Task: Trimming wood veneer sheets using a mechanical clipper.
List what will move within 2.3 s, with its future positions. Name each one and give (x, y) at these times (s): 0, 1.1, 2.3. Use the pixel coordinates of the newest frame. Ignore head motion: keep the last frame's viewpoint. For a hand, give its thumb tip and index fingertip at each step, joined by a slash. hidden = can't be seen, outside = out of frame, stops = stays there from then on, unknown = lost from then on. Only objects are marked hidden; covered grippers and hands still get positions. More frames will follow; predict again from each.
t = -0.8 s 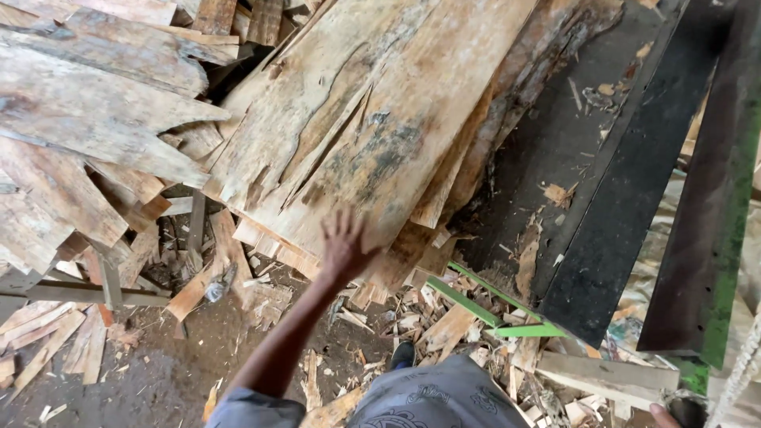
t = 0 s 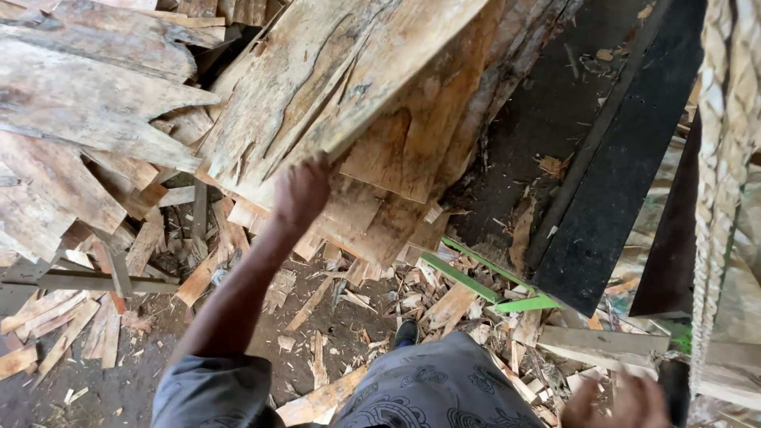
wide pale cracked veneer sheet: (339, 89) (313, 78) (344, 99)
narrow brown split veneer sheet: (426, 107) (431, 86) (495, 160)
left hand: (320, 166)/(310, 163) (216, 153)/(212, 122) (311, 207)/(311, 191)

